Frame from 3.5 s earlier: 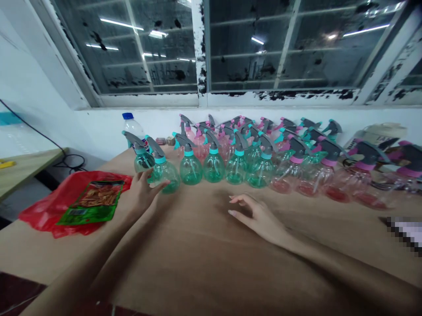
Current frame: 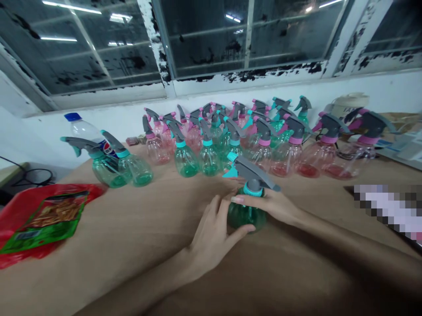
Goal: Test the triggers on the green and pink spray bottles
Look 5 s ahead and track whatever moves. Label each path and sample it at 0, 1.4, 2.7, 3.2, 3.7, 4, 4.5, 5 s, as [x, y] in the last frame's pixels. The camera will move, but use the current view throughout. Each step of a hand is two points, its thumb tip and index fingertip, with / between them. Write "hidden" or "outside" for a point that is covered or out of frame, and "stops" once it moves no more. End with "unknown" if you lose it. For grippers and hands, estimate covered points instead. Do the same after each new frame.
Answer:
left hand: [251, 226]/[238, 195] [226, 212]/[228, 205] [224, 217]/[222, 197] [224, 217]/[223, 197] [223, 218]/[224, 197] stops
right hand: [234, 200]/[230, 186] [231, 185]/[225, 174] [234, 181]/[231, 177] [236, 182]/[232, 175] [238, 183]/[236, 172] [238, 182]/[235, 174] [237, 183]/[237, 181] [235, 186]/[247, 185]

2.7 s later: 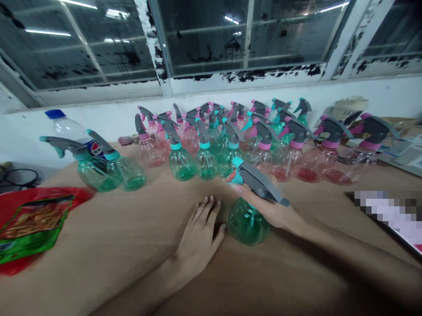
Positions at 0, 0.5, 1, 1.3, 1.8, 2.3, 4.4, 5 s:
green spray bottle: [249, 216] [251, 217] [250, 218] [251, 217] [252, 220] [251, 219] hidden [253, 225]
left hand: [222, 225]/[220, 203] [221, 225]/[221, 203] [221, 226]/[221, 204] [221, 226]/[221, 204] [220, 225]/[223, 206] [220, 225]/[222, 207] [220, 225]/[222, 207] [222, 222]/[227, 209]
right hand: [234, 189]/[230, 184] [236, 190]/[232, 182] [239, 191]/[236, 178] [238, 191]/[235, 181] [237, 191]/[237, 189] [235, 196]/[248, 193] unknown

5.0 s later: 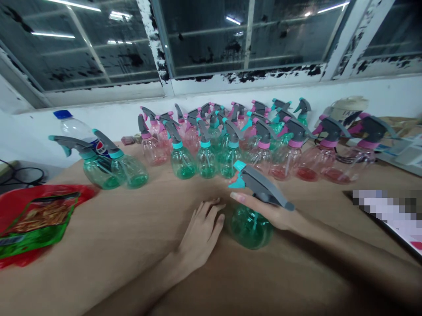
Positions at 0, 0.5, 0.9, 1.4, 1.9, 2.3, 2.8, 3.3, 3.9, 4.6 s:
green spray bottle: [251, 220] [233, 221] [189, 214] [157, 178] [158, 169] [155, 167] stops
green spray bottle: [183, 160] [183, 160] [183, 160] [183, 160] [180, 164] [179, 181] [218, 232] [266, 252] [257, 222] [262, 223]
left hand: [222, 218]/[227, 206] [238, 240]/[225, 203] [195, 223]/[186, 198] [158, 181]/[141, 168] [157, 169]/[141, 155] [155, 171]/[137, 156] [224, 253]/[212, 215] [265, 278]/[255, 219] [226, 220]/[223, 197] [225, 220]/[222, 197]
right hand: [234, 198]/[235, 189] [219, 207]/[212, 183] [157, 223]/[164, 189] [173, 162]/[183, 149] [168, 159]/[179, 146] [165, 178]/[179, 156] [210, 235]/[217, 206] [259, 225]/[252, 205] [241, 193]/[237, 181] [245, 195]/[249, 197]

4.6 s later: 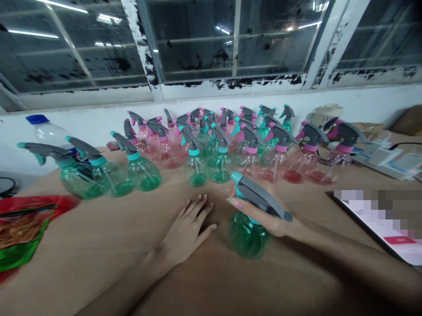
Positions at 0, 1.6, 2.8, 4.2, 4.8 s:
right hand: [232, 202]/[236, 204] [233, 204]/[226, 192] [234, 202]/[229, 195] [232, 206]/[226, 192] [232, 204]/[229, 198]

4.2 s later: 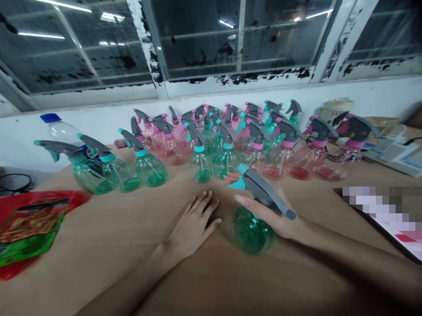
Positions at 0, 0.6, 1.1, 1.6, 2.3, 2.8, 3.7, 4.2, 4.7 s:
green spray bottle: [253, 226] [254, 227] [252, 225] [252, 225] [254, 227] [255, 227] [180, 201] [176, 174] [175, 168]
left hand: [220, 221]/[218, 201] [220, 221]/[218, 201] [220, 221]/[218, 201] [220, 221]/[218, 201] [220, 221]/[218, 201] [219, 219]/[219, 203] [185, 201]/[173, 187] [182, 171]/[166, 161] [179, 163]/[164, 151]
right hand: [239, 200]/[233, 186] [238, 198]/[235, 192] [237, 198]/[230, 179] [238, 199]/[229, 181] [239, 199]/[240, 196] [239, 201]/[233, 190] [154, 191]/[169, 172] [204, 161]/[214, 152] [193, 161]/[206, 150]

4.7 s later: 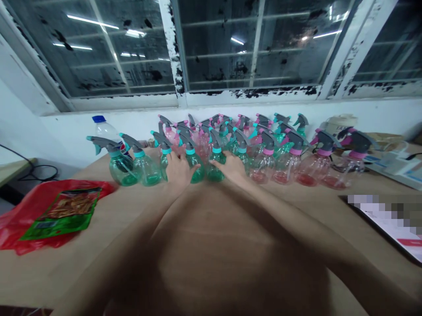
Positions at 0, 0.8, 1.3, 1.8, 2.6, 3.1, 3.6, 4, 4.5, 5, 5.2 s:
green spray bottle: [216, 165] [236, 213] [271, 233] [268, 224] [264, 208] stops
left hand: [198, 161]/[186, 151] [232, 236]/[224, 204] [274, 262]/[259, 211] [239, 218]/[235, 194] [231, 212]/[235, 202] [232, 213]/[233, 200] [233, 216]/[232, 200] stops
right hand: [211, 160]/[221, 153] [238, 223]/[245, 206] [266, 214]/[261, 187] unknown

